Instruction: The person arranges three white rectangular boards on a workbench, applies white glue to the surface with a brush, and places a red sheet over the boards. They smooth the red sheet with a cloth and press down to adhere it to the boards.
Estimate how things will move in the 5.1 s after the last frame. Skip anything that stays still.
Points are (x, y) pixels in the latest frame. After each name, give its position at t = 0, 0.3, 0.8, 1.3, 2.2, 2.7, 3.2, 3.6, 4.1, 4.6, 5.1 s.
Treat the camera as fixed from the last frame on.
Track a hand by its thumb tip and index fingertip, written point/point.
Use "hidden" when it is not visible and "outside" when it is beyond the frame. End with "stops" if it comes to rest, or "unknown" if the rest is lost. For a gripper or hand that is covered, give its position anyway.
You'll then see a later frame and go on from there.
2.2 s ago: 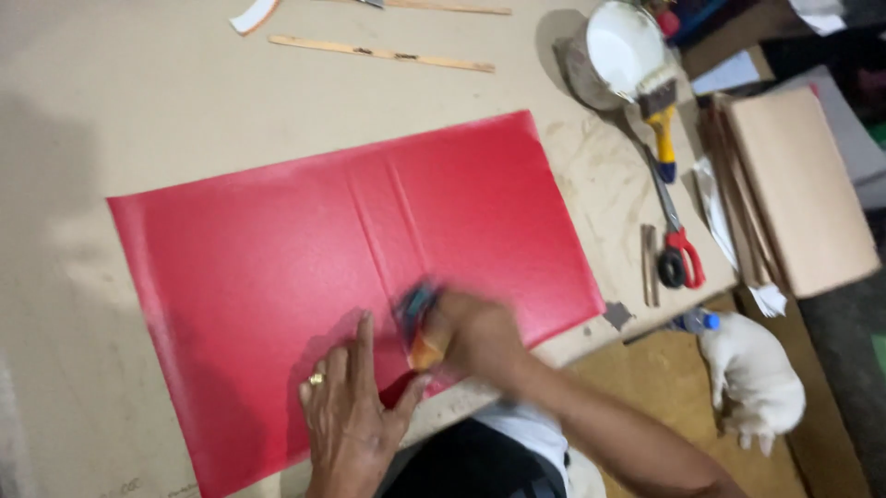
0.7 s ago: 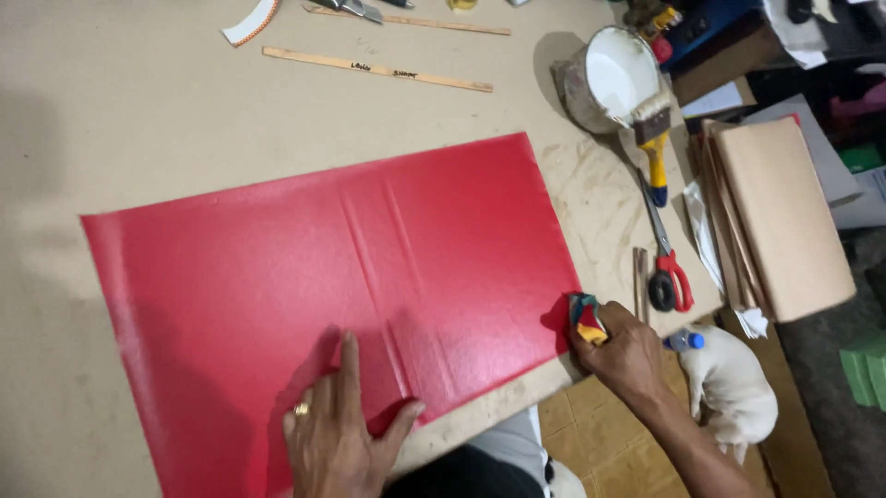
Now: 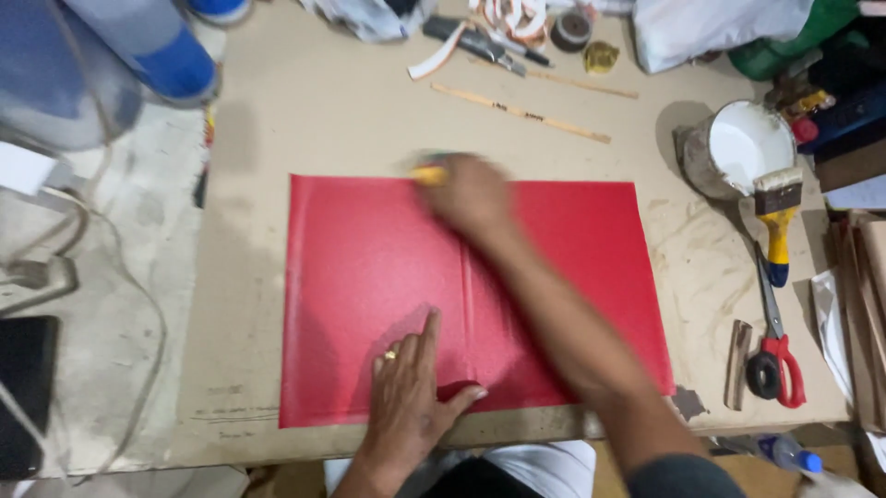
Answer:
multicolored cloth: (432, 170) (383, 172) (657, 337) (650, 379) (855, 312) (814, 330) stops
short brown smoothing stick: (737, 365) (737, 365) (737, 365) (737, 365) (737, 365) (693, 348) (669, 380) (568, 340) (589, 275) (610, 226) (506, 185)
left hand: (483, 390)/(431, 310) (480, 392)/(435, 323) (467, 384)/(432, 318) (610, 284)/(612, 207) (331, 280)/(314, 292) (497, 288)/(488, 252) (459, 221)/(453, 193) (458, 226)/(452, 204) (471, 239)/(456, 203) (459, 229)/(450, 200) (451, 223)/(452, 206)
right hand: (418, 189)/(430, 186) (386, 190)/(395, 172) (639, 337)/(660, 342) (637, 407)/(642, 365) (833, 310)/(857, 313) (690, 362)/(690, 336) (676, 388)/(653, 364) (585, 348)/(555, 331) (598, 284)/(570, 267) (622, 244)/(612, 244) (523, 193)/(508, 196)

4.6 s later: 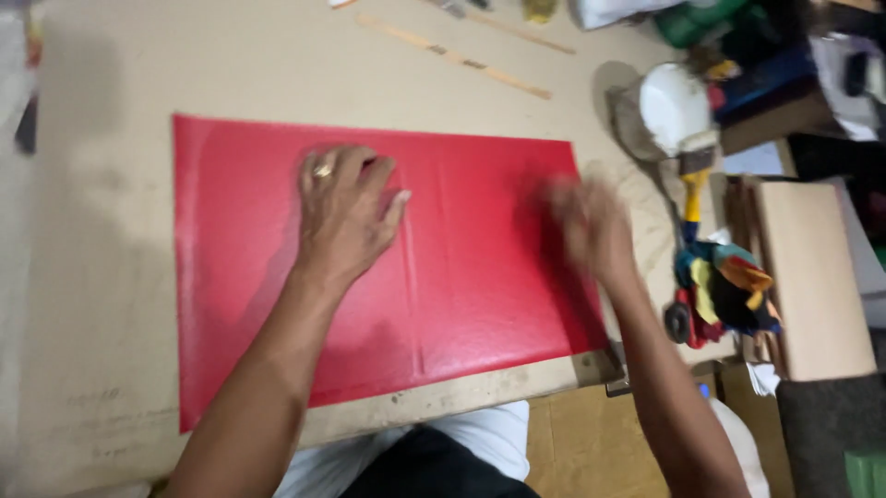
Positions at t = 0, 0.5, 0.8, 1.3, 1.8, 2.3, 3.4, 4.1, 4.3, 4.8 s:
short brown smoothing stick: (556, 194) (455, 148) (431, 313) (418, 272) (444, 372) (363, 369) (266, 324) (187, 101) (202, 168) (200, 172)
left hand: (400, 198)/(389, 164) (390, 191)/(391, 171) (372, 180)/(374, 162) (356, 186)/(365, 164) (338, 257)/(331, 225) (234, 412)/(207, 389) (210, 424)/(186, 402) (234, 415)/(191, 403) (229, 413)/(182, 401) (235, 411)/(147, 384)
right hand: (566, 213)/(556, 213) (469, 157)/(453, 161) (434, 278)/(440, 302) (444, 277)/(412, 271) (459, 356)/(465, 367) (385, 331)/(375, 344) (297, 306)/(257, 308) (225, 118)/(207, 117) (259, 195)/(236, 210) (217, 199)/(200, 198)

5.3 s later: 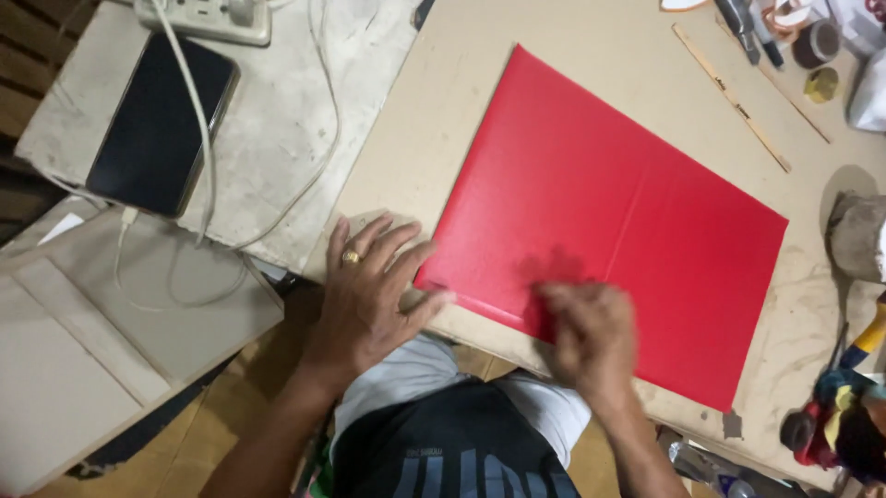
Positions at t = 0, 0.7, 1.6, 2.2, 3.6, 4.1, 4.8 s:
short brown smoothing stick: (545, 292) (534, 150) (578, 172) (645, 122) (604, 299) (569, 174) (582, 86)
left hand: (443, 304)/(436, 245) (449, 288)/(437, 256) (454, 285)/(442, 256) (454, 285)/(438, 258) (444, 285)/(432, 249) (456, 287)/(438, 252) (458, 282)/(440, 249)
right hand: (544, 308)/(537, 288) (544, 182)/(521, 168) (571, 203)/(555, 185) (657, 139)/(641, 126) (606, 312)/(588, 289) (580, 190)/(565, 171) (596, 117)/(581, 125)

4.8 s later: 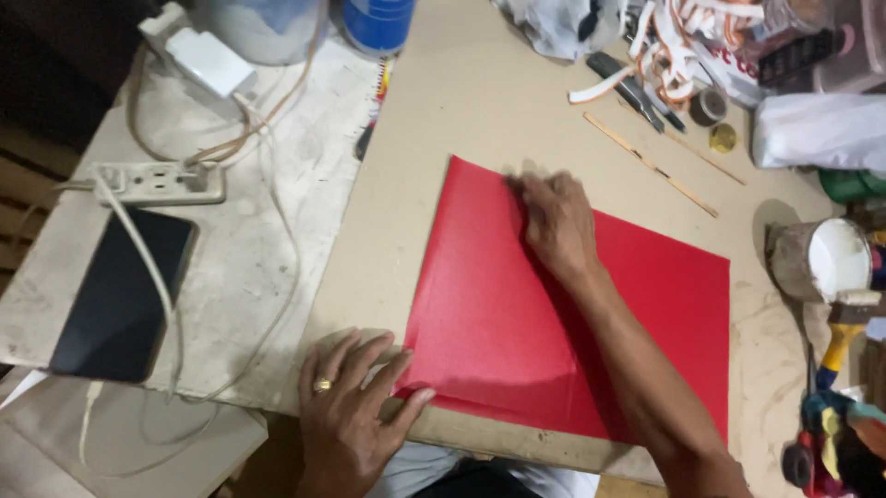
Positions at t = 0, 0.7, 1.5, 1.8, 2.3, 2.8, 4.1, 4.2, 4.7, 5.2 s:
short brown smoothing stick: (516, 181) (450, 258) (562, 408) (597, 261) (590, 464) (670, 416) (647, 371) (676, 328) (719, 252) (654, 281)
left hand: (433, 387)/(410, 358) (430, 390)/(405, 360) (439, 444)/(409, 357) (428, 401)/(412, 364) (477, 376)/(462, 331) (613, 412)/(607, 362) (613, 432)/(601, 362) (612, 431)/(602, 362) (602, 430)/(595, 359) (603, 434)/(594, 359)
right hand: (534, 206)/(522, 214) (456, 265)/(455, 277) (566, 446)/(551, 415) (609, 286)/(589, 265) (613, 471)/(587, 462) (659, 444)/(671, 407) (652, 384)/(643, 363) (684, 355)/(669, 328) (731, 275)/(717, 251) (654, 292)/(640, 275)

